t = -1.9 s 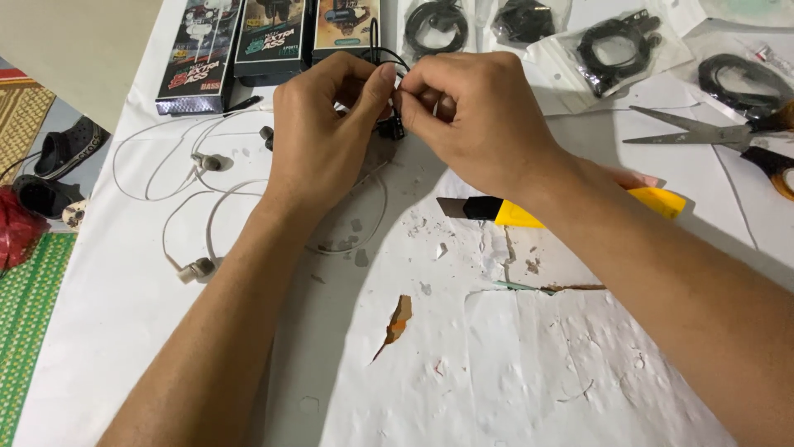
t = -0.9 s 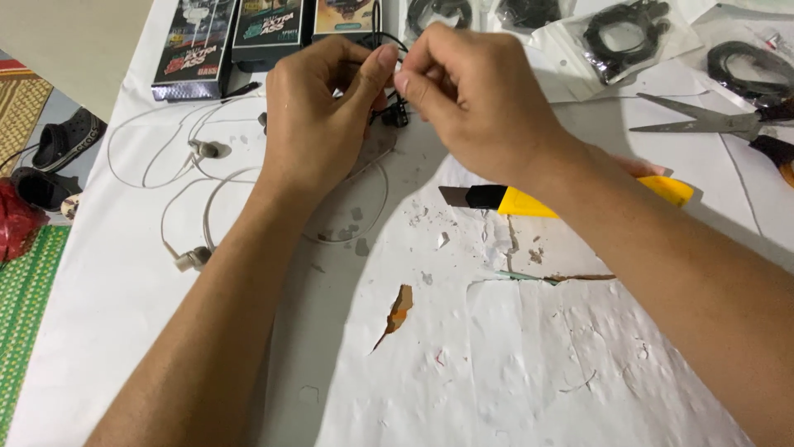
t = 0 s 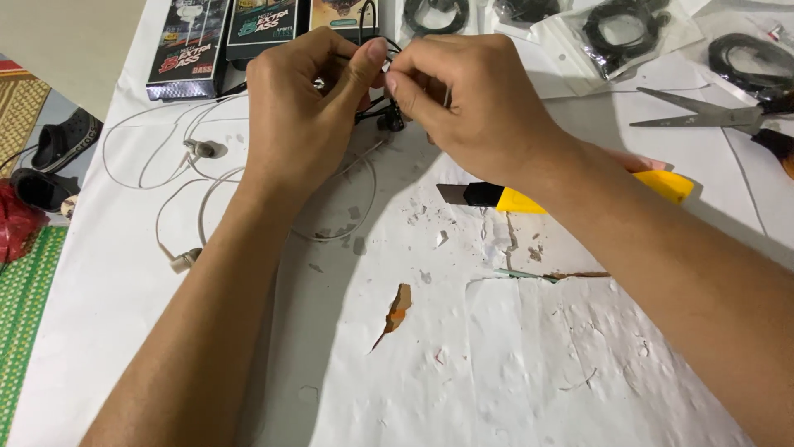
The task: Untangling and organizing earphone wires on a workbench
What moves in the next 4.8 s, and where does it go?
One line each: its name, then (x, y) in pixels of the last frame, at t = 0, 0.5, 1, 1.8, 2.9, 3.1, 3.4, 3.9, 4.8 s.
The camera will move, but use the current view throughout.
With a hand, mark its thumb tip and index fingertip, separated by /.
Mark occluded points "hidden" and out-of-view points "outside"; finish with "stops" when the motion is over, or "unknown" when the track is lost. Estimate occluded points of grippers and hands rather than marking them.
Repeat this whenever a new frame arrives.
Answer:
left hand: (381, 43)/(370, 87) (392, 38)/(367, 104) (360, 18)/(353, 83) (340, 24)/(360, 40) (348, 18)/(338, 81) (354, 16)/(353, 72) (384, 30)/(358, 97) (378, 25)/(375, 62) (379, 37)/(383, 66)
right hand: (393, 78)/(408, 102) (400, 85)/(432, 112) (398, 91)/(428, 115) (401, 73)/(420, 100) (403, 92)/(428, 116) (398, 60)/(412, 88) (389, 59)/(410, 90) (394, 53)/(401, 74) (396, 65)/(402, 74)

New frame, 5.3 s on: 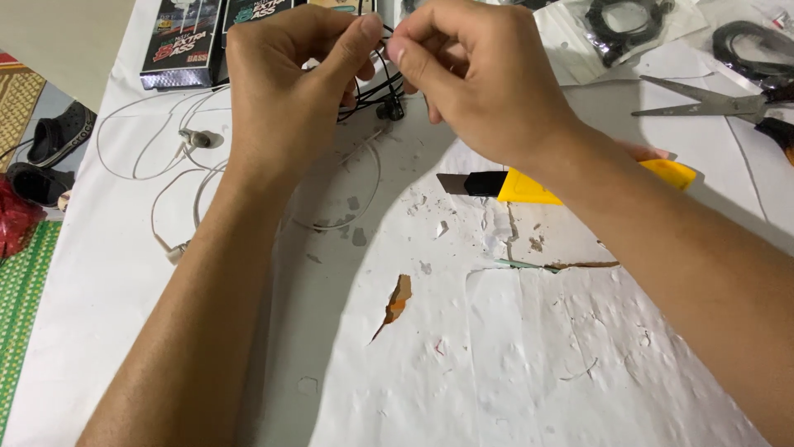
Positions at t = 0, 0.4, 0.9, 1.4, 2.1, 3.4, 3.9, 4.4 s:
left hand: (374, 16)/(377, 51) (373, 4)/(387, 22) (383, 26)/(371, 58) (395, 18)/(395, 40) outside/(344, 45) (376, 20)/(362, 58) (403, 21)/(405, 51) (398, 17)/(408, 54)
right hand: (392, 44)/(400, 66) (391, 37)/(410, 64) (398, 61)/(409, 62) (400, 37)/(415, 70) (424, 40)/(419, 72) (412, 71)/(431, 93) (416, 44)/(428, 82) (412, 38)/(416, 73)

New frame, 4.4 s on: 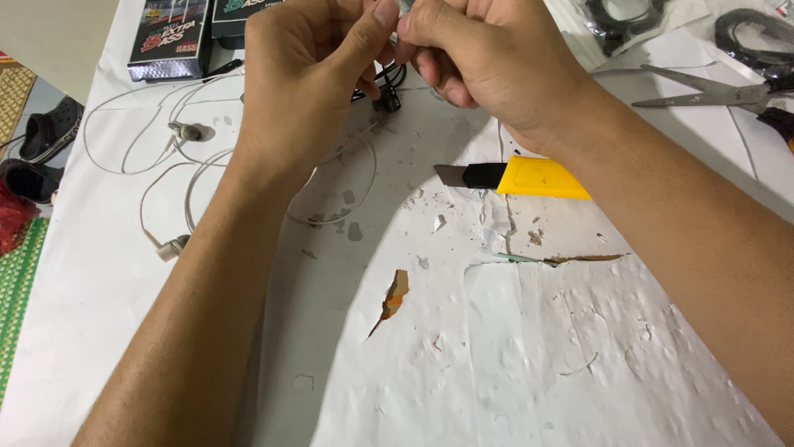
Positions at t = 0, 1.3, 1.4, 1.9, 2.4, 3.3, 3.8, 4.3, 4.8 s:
left hand: (392, 3)/(403, 42) (386, 1)/(399, 25) outside/(397, 31) outside/(392, 41) outside/(391, 30) outside/(314, 51) outside/(372, 41) outside/(350, 44) outside/(333, 46)
right hand: (406, 25)/(411, 63) (400, 20)/(417, 56) (396, 21)/(416, 64) (395, 18)/(405, 54) (392, 18)/(407, 56) (409, 34)/(418, 69) (413, 50)/(426, 84) (414, 58)/(431, 92) (407, 60)/(414, 99)

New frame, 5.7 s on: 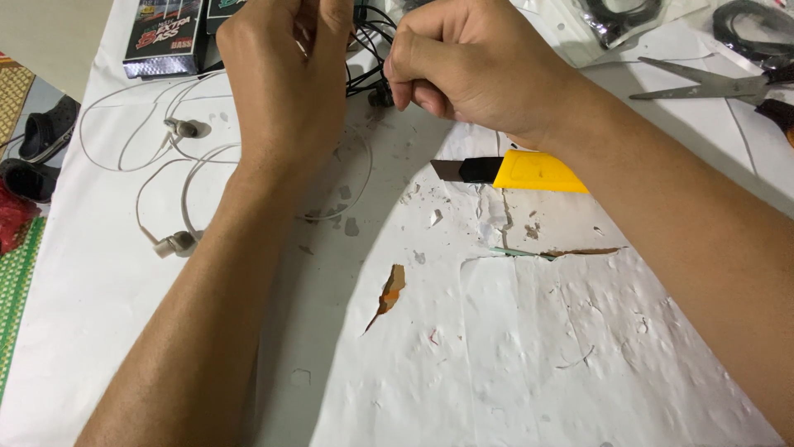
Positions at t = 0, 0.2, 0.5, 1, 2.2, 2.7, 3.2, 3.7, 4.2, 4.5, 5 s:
left hand: outside/(311, 49) outside/(321, 49) outside/(323, 43) outside/(347, 36) outside/(336, 45) outside/(327, 32) (351, 10)/(332, 57) outside/(332, 51) outside/(317, 52) (336, 21)/(319, 55) (337, 31)/(321, 56)
right hand: (397, 61)/(407, 101) (396, 64)/(410, 103) (396, 64)/(405, 94) (397, 44)/(404, 92) (399, 43)/(407, 87) (404, 43)/(407, 88) stops

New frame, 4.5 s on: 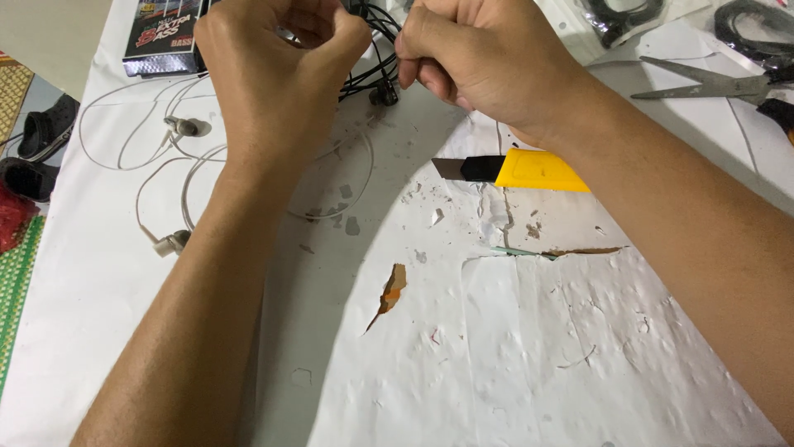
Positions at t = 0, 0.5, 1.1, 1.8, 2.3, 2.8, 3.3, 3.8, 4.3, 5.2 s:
left hand: (337, 19)/(320, 53) (338, 28)/(322, 54) (344, 5)/(322, 57) (330, 30)/(317, 59) (332, 32)/(331, 58) (332, 29)/(334, 55) (334, 35)/(338, 55) (354, 30)/(352, 51) (354, 31)/(359, 46) outside/(327, 82)

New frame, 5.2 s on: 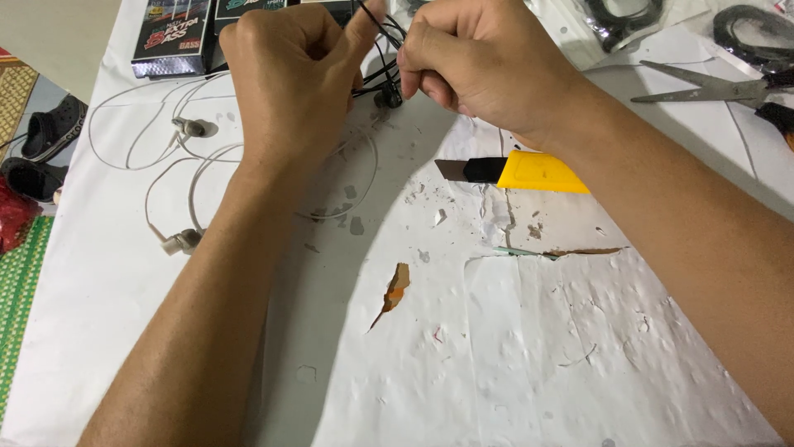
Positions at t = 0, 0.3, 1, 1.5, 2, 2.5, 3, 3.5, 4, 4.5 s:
left hand: outside/(332, 87) outside/(358, 60) outside/(381, 23) outside/(362, 21) outside/(380, 19) (384, 4)/(378, 14) (396, 22)/(405, 32) (377, 31)/(385, 62) (364, 29)/(374, 54) (363, 13)/(365, 50)
right hand: (411, 49)/(412, 91) (408, 51)/(427, 90) (411, 43)/(416, 78) (399, 14)/(413, 5) (405, 20)/(408, 7) (401, 30)/(422, 23) (415, 25)/(419, 15) (399, 29)/(404, 31) (394, 28)/(382, 28) (396, 16)/(396, 26)

